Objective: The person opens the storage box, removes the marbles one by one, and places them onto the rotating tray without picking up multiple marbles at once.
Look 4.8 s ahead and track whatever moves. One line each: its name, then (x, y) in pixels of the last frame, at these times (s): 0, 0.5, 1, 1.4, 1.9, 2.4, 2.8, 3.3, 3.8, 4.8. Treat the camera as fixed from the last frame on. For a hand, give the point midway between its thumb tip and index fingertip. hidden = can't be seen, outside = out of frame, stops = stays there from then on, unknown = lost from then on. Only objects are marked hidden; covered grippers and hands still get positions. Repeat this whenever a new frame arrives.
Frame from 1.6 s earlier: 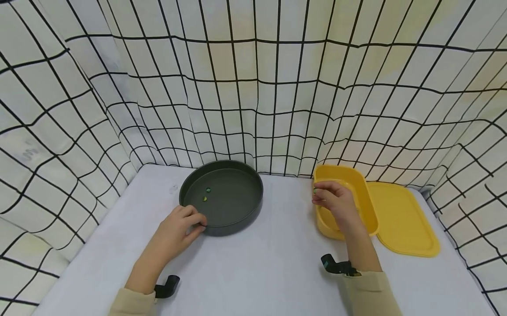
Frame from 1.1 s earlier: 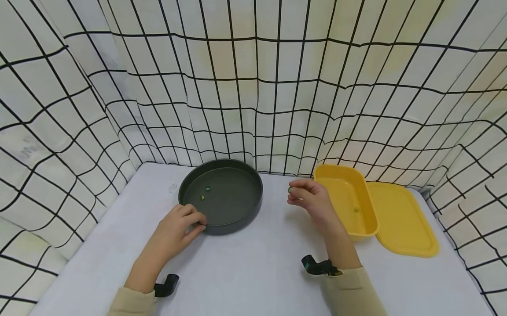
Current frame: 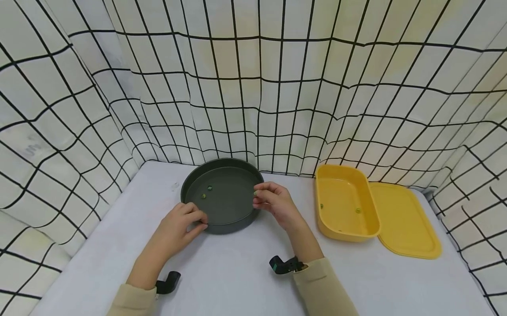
green glass marble: (254, 196) (247, 199) (237, 195) (231, 201) (216, 200) (198, 199) stops
right hand: (246, 191) (238, 197) (228, 193) (224, 201) (223, 202) (236, 197) (268, 196) (299, 185) (312, 188) (311, 203)

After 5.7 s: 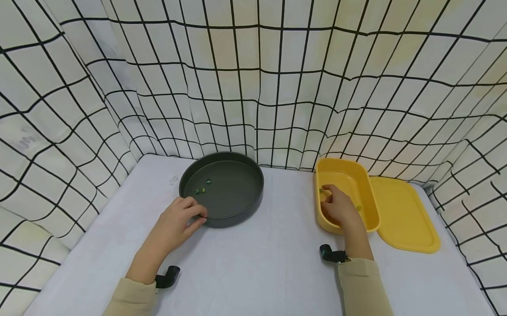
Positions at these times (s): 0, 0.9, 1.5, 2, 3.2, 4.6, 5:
green glass marble: (321, 190) (322, 196) (320, 187) (305, 186) (254, 190) hidden (200, 201)
right hand: (311, 196) (311, 195) (309, 181) (295, 182) (245, 189) (219, 202) (219, 201)

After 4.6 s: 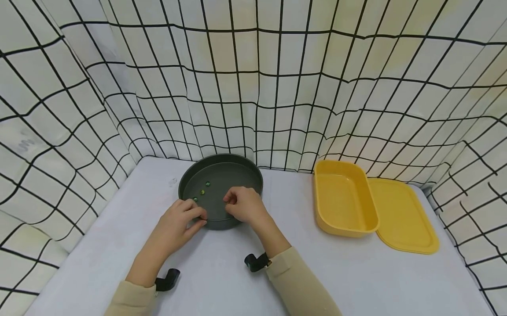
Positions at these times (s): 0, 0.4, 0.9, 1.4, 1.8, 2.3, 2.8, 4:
right hand: (218, 204) (219, 203) (244, 198) (302, 191) (321, 190) (326, 208) (319, 218) (317, 218)

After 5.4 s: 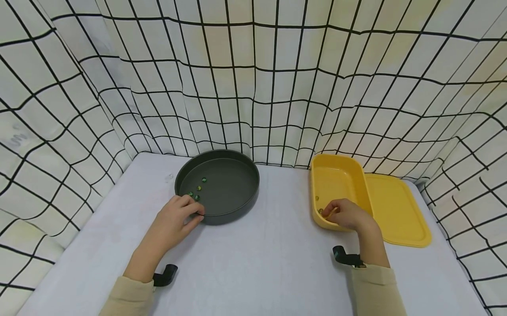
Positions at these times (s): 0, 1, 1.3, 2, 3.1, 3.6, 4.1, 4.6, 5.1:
yellow-green glass marble: (317, 198) (326, 194) (321, 191) (304, 190) (256, 190) (231, 193) (218, 198) (196, 179) (196, 179)
right hand: (316, 217) (315, 192) (311, 188) (296, 188) (248, 186) (224, 187) (212, 195) (213, 194) (220, 193)

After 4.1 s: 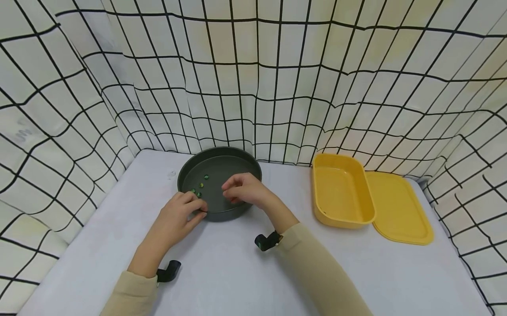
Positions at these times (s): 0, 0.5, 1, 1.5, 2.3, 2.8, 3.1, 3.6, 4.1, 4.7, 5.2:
right hand: (215, 192) (215, 191) (223, 190) (254, 194) (306, 182) (317, 188) (314, 197) (309, 206) (312, 210) stops

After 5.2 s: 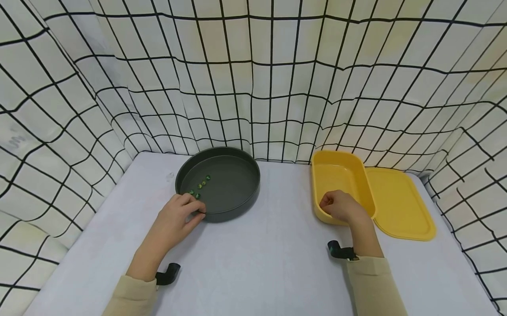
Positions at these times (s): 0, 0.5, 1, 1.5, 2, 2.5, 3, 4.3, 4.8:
amber glass marble: hidden hidden (318, 191) (315, 185) (303, 186) (283, 196) (277, 200) (243, 191) (230, 189)
right hand: (312, 208) (310, 204) (307, 191) (306, 183) (294, 186) (274, 195) (267, 199) (235, 188) (221, 188)

